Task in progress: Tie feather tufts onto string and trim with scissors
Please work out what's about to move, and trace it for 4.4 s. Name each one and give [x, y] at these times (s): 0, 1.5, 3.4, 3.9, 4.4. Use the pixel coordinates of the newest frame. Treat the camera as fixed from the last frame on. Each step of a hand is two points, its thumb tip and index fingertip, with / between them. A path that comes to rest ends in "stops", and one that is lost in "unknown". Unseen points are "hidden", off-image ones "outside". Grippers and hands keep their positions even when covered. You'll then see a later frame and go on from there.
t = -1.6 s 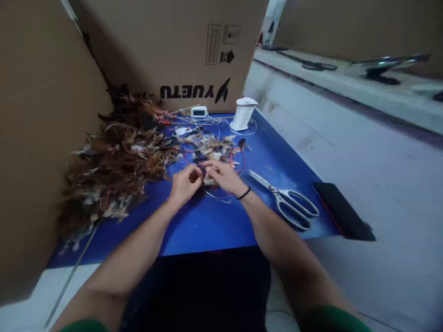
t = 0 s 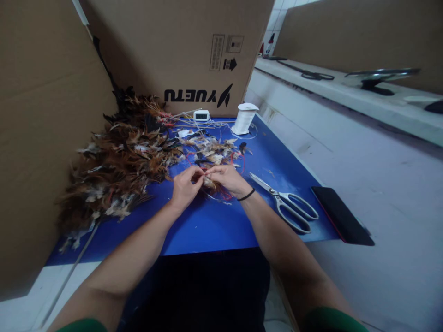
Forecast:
white-handled scissors: [284, 200] [284, 200] [280, 198] [282, 203] [261, 235]
tangled red string bundle: [220, 190] [216, 190] [223, 181] stops
brown feather tuft: [208, 182] [203, 183] [203, 172] [207, 172] [196, 166]
left hand: [202, 177]/[204, 176] [197, 169]/[192, 166] [197, 170]/[196, 168] [197, 173]/[196, 169] [197, 174]/[189, 171]
right hand: [207, 177]/[205, 176] [204, 180]/[202, 178] [285, 203]/[287, 198] [292, 216]/[292, 202] [270, 249]/[250, 223]

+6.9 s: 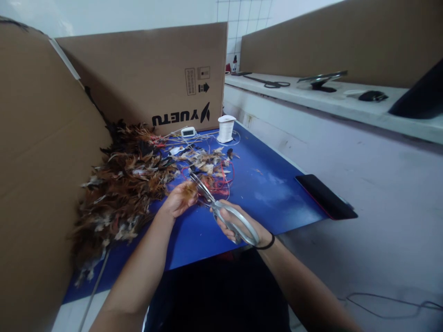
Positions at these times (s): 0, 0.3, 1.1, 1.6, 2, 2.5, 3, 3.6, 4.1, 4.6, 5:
white-handled scissors: [221, 208] [221, 209] [237, 194] [265, 173] [266, 177] [265, 179] [273, 179] stops
tangled red string bundle: [219, 186] [219, 186] [219, 186] [219, 186] [219, 186] [219, 186] [219, 186] [219, 186] [214, 189] [211, 189] [234, 162]
brown feather tuft: [190, 190] [189, 190] [188, 180] [181, 166] [175, 166] [172, 165] [167, 166] [161, 168] hidden hidden hidden
left hand: [197, 191]/[193, 189] [197, 189]/[193, 190] [193, 186]/[189, 183] [181, 177]/[176, 176] [178, 178]/[173, 174] [173, 175]/[170, 175] [168, 176]/[170, 179] [157, 177]/[157, 175] [202, 193]/[200, 183] [209, 199]/[208, 182] [187, 182]/[186, 177]
right hand: [219, 210]/[214, 212] [218, 211]/[216, 215] [233, 195]/[232, 198] [259, 175]/[270, 170] [260, 178]/[272, 173] [249, 169]/[255, 167] [222, 167]/[225, 167] [225, 166]/[224, 167] [220, 180]/[221, 177] [212, 193]/[213, 188] [230, 159]/[230, 160]

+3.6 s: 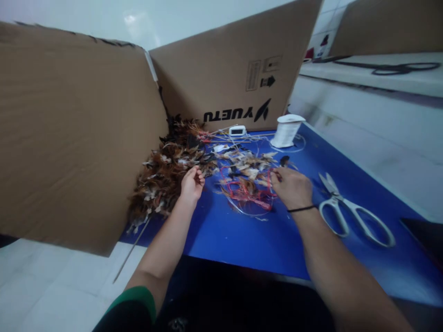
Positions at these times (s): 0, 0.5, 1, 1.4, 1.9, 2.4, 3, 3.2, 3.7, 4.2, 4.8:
tangled red string bundle: [249, 195] [251, 194] [249, 194] [286, 170] [305, 170] stops
clump of pale feather scraps: [249, 165] [249, 165] [249, 165] [249, 165] [249, 165] [249, 165] [253, 166] [255, 166] [281, 169] [275, 170] [274, 169]
left hand: [196, 168]/[197, 166] [237, 195]/[237, 184] [244, 203]/[246, 185] [223, 180]/[223, 174] [227, 188]/[228, 179] [233, 191]/[238, 184] [231, 181]/[233, 176] [241, 173]/[239, 163] unknown
right hand: [272, 173]/[272, 173] [261, 187]/[265, 184] [248, 198]/[250, 194] [281, 166]/[282, 167] [307, 165]/[313, 154] [269, 182]/[270, 177] [271, 175]/[270, 175] [267, 175]/[267, 175] [283, 167]/[280, 168] [282, 168]/[283, 171] [283, 168]/[283, 173]

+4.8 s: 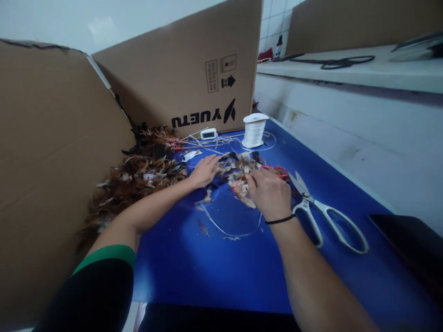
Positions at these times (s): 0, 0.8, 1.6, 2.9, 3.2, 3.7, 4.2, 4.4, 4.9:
large heap of brown feathers: [128, 191] [130, 202] [134, 196] stops
clump of mottled brown and white feathers: hidden hidden hidden [166, 158] [179, 153] [200, 170] [215, 171] [216, 175] [210, 178]
left hand: [216, 169]/[220, 158] [149, 170]/[156, 161] [176, 172]/[175, 164] [165, 162]/[165, 159] [178, 151]/[178, 151] [186, 151]/[189, 144] [214, 177]/[214, 167] [206, 166]/[211, 162] [168, 245]/[183, 237]
right hand: [249, 176]/[251, 181] [248, 181]/[250, 184] [247, 184]/[250, 186] [247, 187]/[249, 189] [247, 187]/[248, 188] [247, 186]/[249, 188] [248, 187]/[249, 188] [249, 183]/[249, 184] [250, 172]/[250, 176]

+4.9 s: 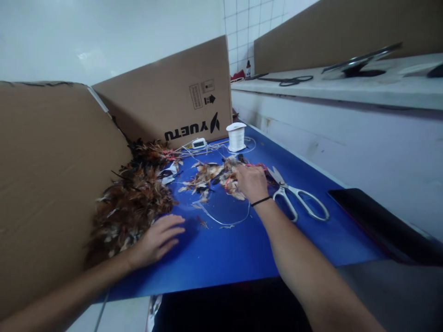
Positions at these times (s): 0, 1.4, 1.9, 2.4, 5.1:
right hand: [236, 170]/[238, 174] [215, 168]/[223, 152] unknown

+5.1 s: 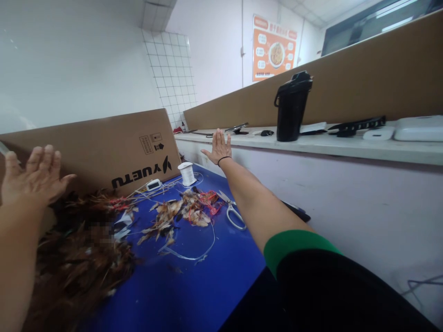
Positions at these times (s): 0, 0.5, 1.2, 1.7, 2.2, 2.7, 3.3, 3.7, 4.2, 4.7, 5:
left hand: [76, 175]/[59, 151] [121, 172]/[108, 153] [165, 177]/[165, 159] [168, 190]/[168, 179] [158, 204]/[157, 209] [158, 227]/[158, 225] [169, 231]/[170, 234] [175, 246]/[175, 249] [173, 247]/[174, 251] [168, 245]/[167, 243] [167, 245]/[166, 244]

